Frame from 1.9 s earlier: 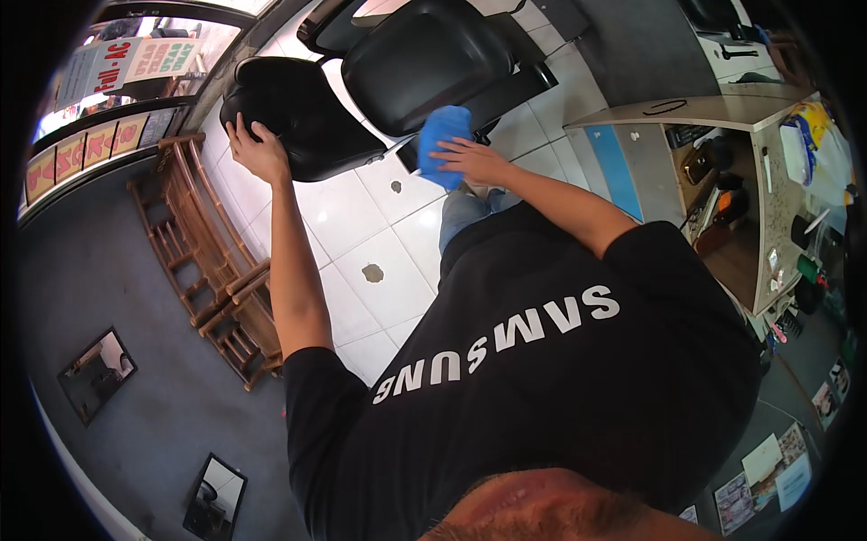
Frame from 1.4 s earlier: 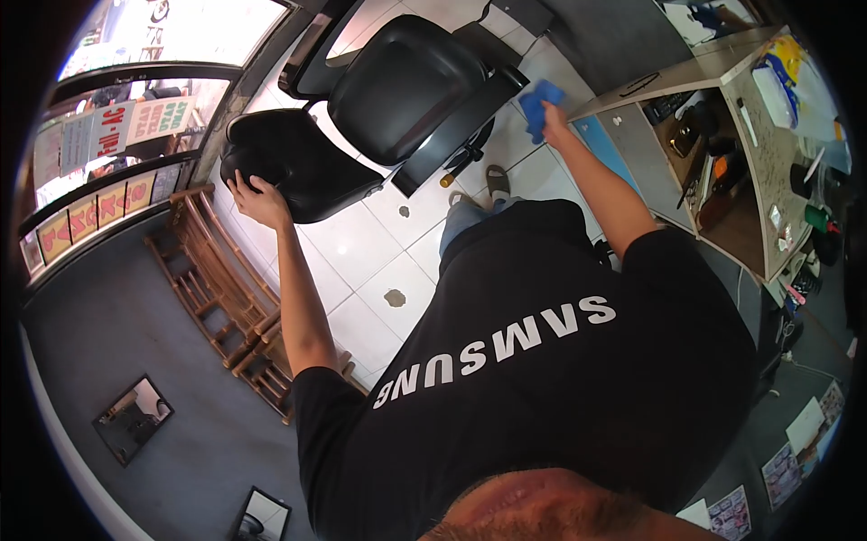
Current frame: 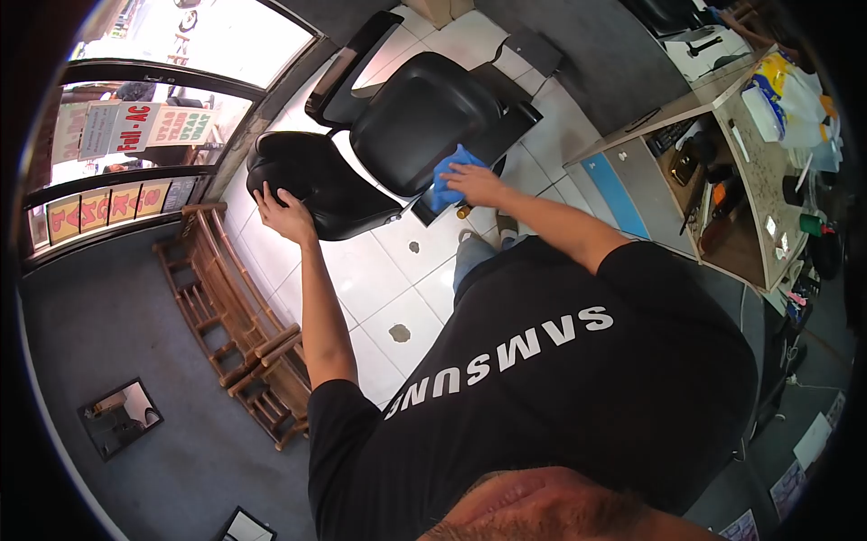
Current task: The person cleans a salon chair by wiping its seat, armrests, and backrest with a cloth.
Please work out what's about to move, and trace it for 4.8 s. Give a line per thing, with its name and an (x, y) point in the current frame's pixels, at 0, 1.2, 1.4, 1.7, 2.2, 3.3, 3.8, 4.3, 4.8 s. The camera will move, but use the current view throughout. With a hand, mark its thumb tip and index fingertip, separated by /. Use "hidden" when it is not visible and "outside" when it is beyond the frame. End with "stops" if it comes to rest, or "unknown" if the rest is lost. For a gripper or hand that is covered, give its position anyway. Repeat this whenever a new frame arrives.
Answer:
blue cleaning cloth: (454, 177) (499, 164) (502, 152) (491, 143) (497, 144) (505, 129) (401, 237) (509, 100) (450, 190)
right hand: (467, 194)/(451, 188) (495, 146)/(494, 142) (488, 128)/(488, 125) (494, 140)/(495, 114) (486, 136)/(490, 119) (477, 125)/(491, 123) (395, 206)/(394, 224) (505, 89)/(502, 90) (437, 205)/(430, 191)

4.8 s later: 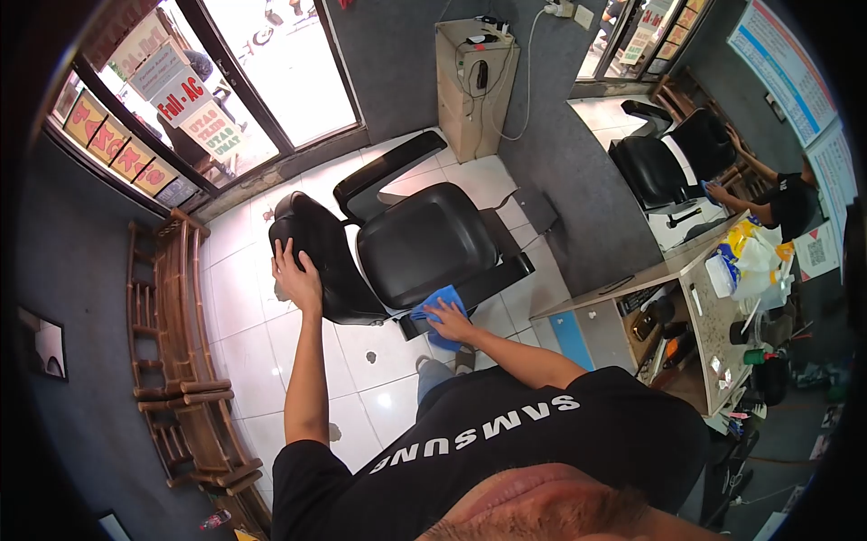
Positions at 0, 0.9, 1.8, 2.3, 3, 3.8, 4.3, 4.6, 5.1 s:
blue cleaning cloth: (442, 314) (421, 334) (454, 326) (439, 313) (465, 290) (366, 265) (322, 281) (334, 259) (379, 308)
left hand: (302, 253)/(290, 240) (301, 254)/(289, 241) (308, 259)/(294, 243) (308, 259)/(293, 242) (309, 259)/(295, 243) (282, 261)/(269, 260) (283, 264)/(278, 261) (282, 265)/(277, 261) unknown
right hand: (427, 323)/(423, 309) (411, 326)/(414, 317) (443, 310)/(447, 301) (428, 336)/(430, 312) (450, 306)/(452, 286) (369, 251)/(365, 256) (330, 289)/(334, 279) (326, 253)/(334, 257) (358, 287)/(371, 288)

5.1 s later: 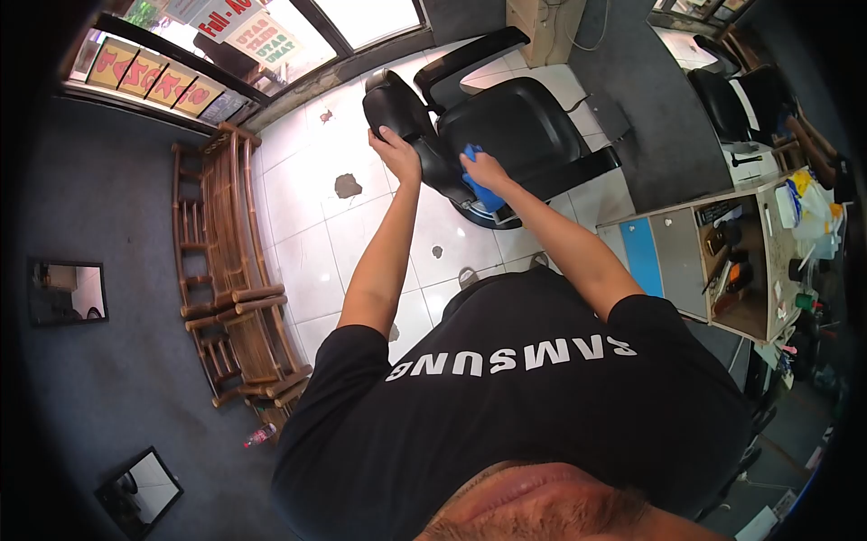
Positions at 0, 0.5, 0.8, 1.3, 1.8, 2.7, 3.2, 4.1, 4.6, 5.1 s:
blue cleaning cloth: (480, 180) (485, 215) (574, 177) (507, 253) (389, 103) (402, 79) (385, 53) (441, 61) (445, 58) (442, 72)
right hand: (461, 155)/(469, 161) (483, 203)/(480, 196) (580, 166)/(584, 165) (509, 233)/(510, 234) (378, 126)/(390, 99) (396, 72)/(403, 83) (381, 52)/(396, 66) (431, 59)/(449, 65) (432, 60)/(452, 60) (442, 67)/(441, 76)

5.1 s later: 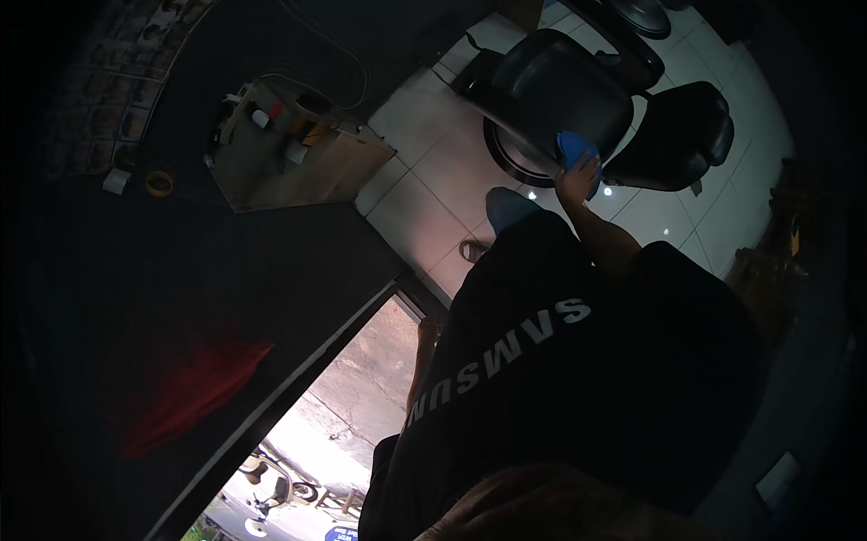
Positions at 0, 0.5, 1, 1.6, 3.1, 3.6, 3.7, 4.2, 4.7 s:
blue cleaning cloth: (577, 154) (513, 109) (436, 89) (589, 121) (454, 88) (572, 147) (551, 130) (566, 133) (492, 75)
left hand: (440, 315)/(439, 319) (384, 248)/(387, 253) (375, 152)/(375, 157) (372, 145)/(372, 151) (390, 133)/(389, 138) (427, 132)/(425, 136) (432, 127)/(430, 131) (452, 65)/(439, 68) (465, 62)/(456, 68)
right hand: (561, 164)/(590, 150) (493, 113)/(522, 97) (419, 114)/(426, 94) (578, 117)/(581, 135) (462, 81)/(460, 90) (565, 134)/(570, 140) (530, 108)/(534, 115) (569, 126)/(575, 136) (469, 64)/(474, 69)

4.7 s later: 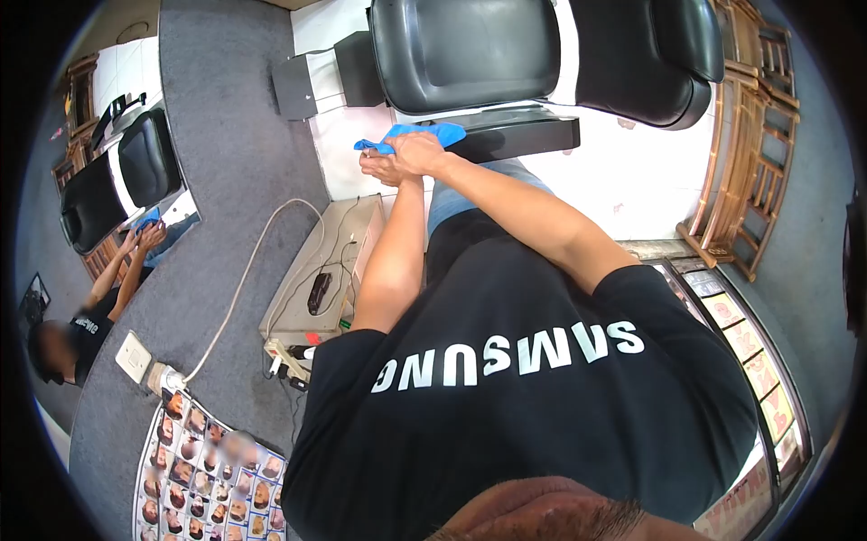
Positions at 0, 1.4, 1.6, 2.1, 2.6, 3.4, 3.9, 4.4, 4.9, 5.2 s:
blue cleaning cloth: (415, 135) (528, 92) (530, 102) (543, 108) (380, 131) (509, 94) (520, 104) (511, 104) (506, 107) (504, 106)
right hand: (389, 156)/(391, 145) (523, 105)/(533, 104) (509, 113)/(512, 114) (501, 113)/(509, 109) (398, 130)/(400, 132) (498, 112)/(515, 115) (481, 113)/(499, 108) (489, 118)/(501, 119) stops

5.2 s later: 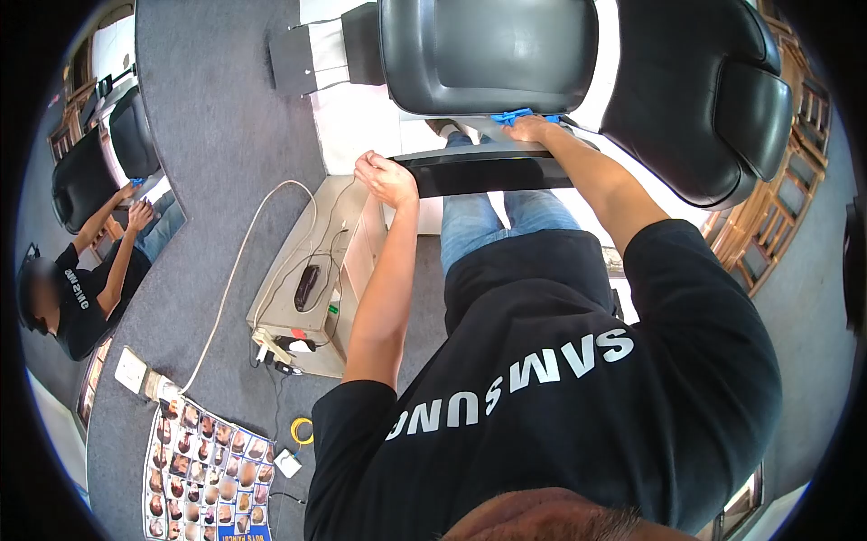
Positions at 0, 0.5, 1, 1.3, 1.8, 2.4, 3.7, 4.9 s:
blue cleaning cloth: (520, 118) (515, 117) (513, 120) (519, 120) (423, 118) (497, 103) (334, 144) (324, 85)
left hand: (371, 156)/(372, 155) (370, 154)/(371, 152) (370, 156)/(371, 155) (370, 154)/(370, 153) (370, 156)/(374, 153) (371, 155)/(373, 154) (335, 143)/(344, 149) (310, 97)/(322, 91)
right hand: (500, 131)/(515, 130) (496, 132)/(509, 132) (489, 133)/(507, 129) (484, 132)/(502, 127) (432, 137)/(434, 132) (517, 122)/(519, 123) (478, 135)/(491, 140) (486, 132)/(488, 145)

